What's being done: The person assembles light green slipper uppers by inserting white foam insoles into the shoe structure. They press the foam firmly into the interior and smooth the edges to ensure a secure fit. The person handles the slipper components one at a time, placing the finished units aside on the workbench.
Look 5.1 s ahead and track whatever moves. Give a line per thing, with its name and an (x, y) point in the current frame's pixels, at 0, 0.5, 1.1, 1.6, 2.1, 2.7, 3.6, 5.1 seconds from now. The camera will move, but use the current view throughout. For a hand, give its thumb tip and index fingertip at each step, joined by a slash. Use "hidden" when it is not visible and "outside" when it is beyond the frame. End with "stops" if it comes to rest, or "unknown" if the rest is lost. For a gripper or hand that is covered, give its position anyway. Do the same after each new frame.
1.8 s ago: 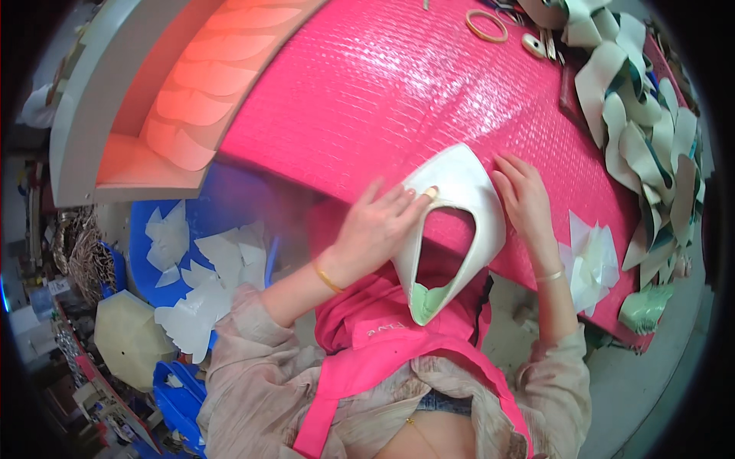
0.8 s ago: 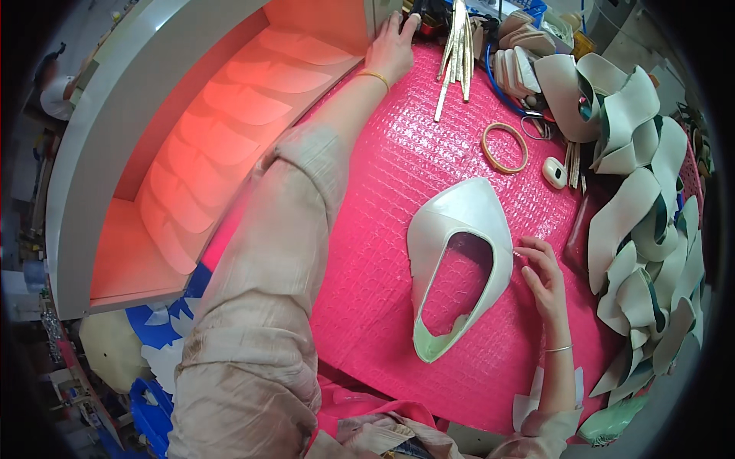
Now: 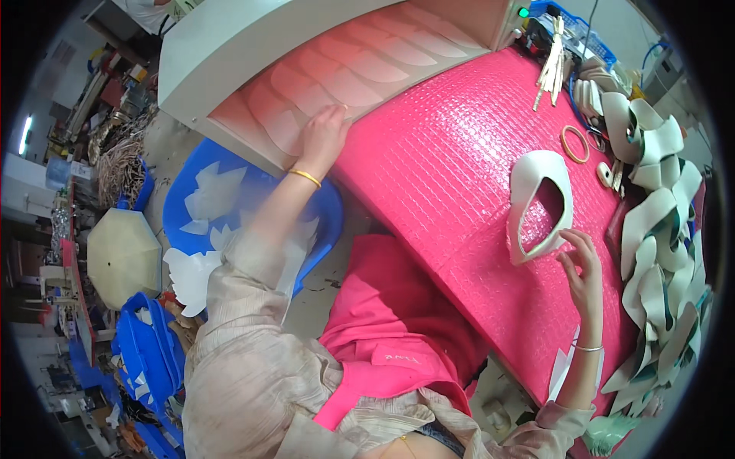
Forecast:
white shoe upper with green and teal lining: (540, 195) (546, 204) (546, 204) (546, 204) (546, 204) (575, 225) (591, 213) (575, 231)
thin white insert sheet: (301, 94) (302, 90) (299, 87) (368, 116) (438, 295) (595, 334) (613, 281) (590, 306)
left hand: (348, 119)/(345, 110) (341, 117)/(339, 108) (329, 98)/(326, 95) (366, 82)/(374, 74) (393, 400)/(432, 379) (562, 259)/(550, 258) (605, 250)/(599, 264) (539, 277)/(554, 268)
right hand: (564, 256)/(564, 234) (562, 309)/(565, 291) (550, 316)/(553, 299) (473, 237)/(407, 240) (455, 246)/(438, 231) (598, 326)/(606, 308) (612, 269)/(629, 249) (592, 312)/(610, 294)

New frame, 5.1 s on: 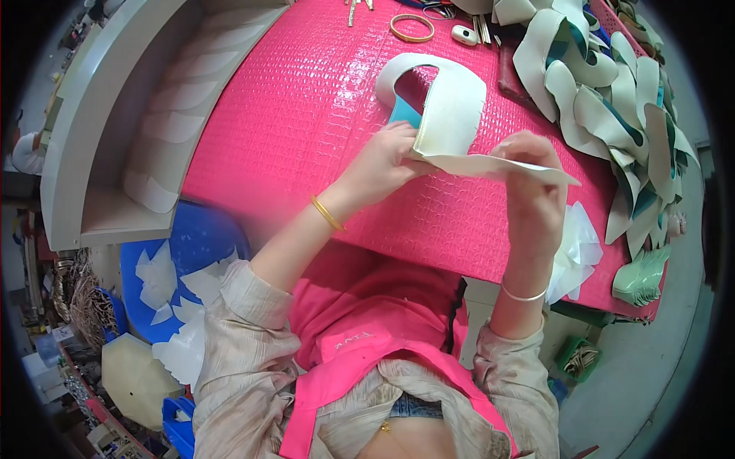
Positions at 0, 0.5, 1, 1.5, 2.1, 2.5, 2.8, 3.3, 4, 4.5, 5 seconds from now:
white shoe upper with green and teal lining: (442, 103) (421, 100) (426, 115) (444, 118) (400, 102) (391, 95) (401, 97) (417, 99) (425, 90) (401, 87) (421, 68)
thin white insert sheet: (488, 166) (445, 146) (447, 166) (448, 158) (404, 113) (388, 104) (396, 106) (429, 125) (418, 96) hidden hidden
left hand: (429, 172)/(440, 154) (425, 198)/(433, 184) (446, 183)/(448, 154) (423, 201)/(428, 192) (379, 88)/(399, 88) (343, 54)/(376, 66) (347, 55)/(377, 74) (448, 183)/(453, 174) (395, 105)/(379, 78) (345, 61)/(335, 74) (305, 6)/outside
right hand: (502, 172)/(511, 138) (465, 104)/(466, 96) (467, 112)/(482, 103) (482, 112)/(478, 106) (490, 85)/(428, 83) (416, 121)/(398, 135) (406, 131)/(394, 144) (469, 102)/(444, 127) (411, 104)/(418, 91) (420, 71)/(433, 47) (528, 73)/(548, 51)

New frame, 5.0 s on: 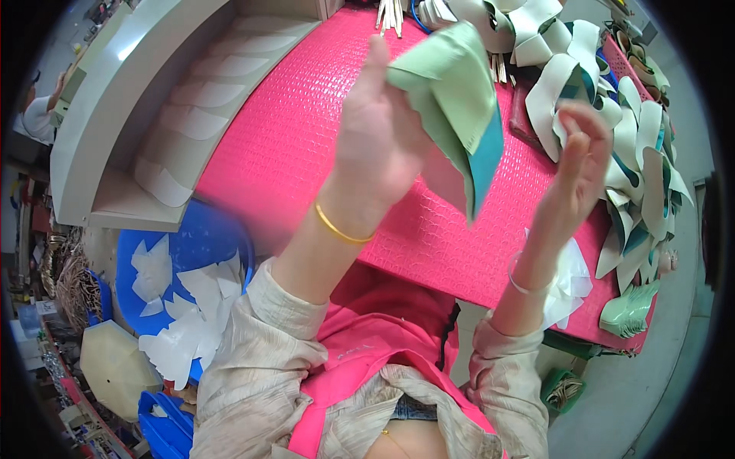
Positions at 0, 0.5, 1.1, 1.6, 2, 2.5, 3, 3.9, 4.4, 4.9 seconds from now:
white shoe upper with green and teal lining: (454, 109) (480, 172) (444, 152) (443, 203) (454, 199) (456, 192) (480, 140) (422, 177) stops
left hand: (366, 36)/(443, 37) (422, 32)/(488, 66) (436, 191)/(457, 179) (398, 314)/(406, 284) (444, 232)/(460, 218) (459, 230)/(464, 219) (465, 182)/(463, 177) (443, 203)/(432, 199) (444, 240)/(453, 217) (462, 241)/(470, 219)
right hand: (544, 125)/(564, 106) (571, 102)/(552, 96) (498, 112)/(496, 130) (486, 214)/(486, 207) (485, 250)/(486, 221) (503, 235)/(504, 233) (503, 190)/(499, 178) (471, 205)/(469, 196) (464, 202)/(466, 190) (478, 208)/(475, 198)

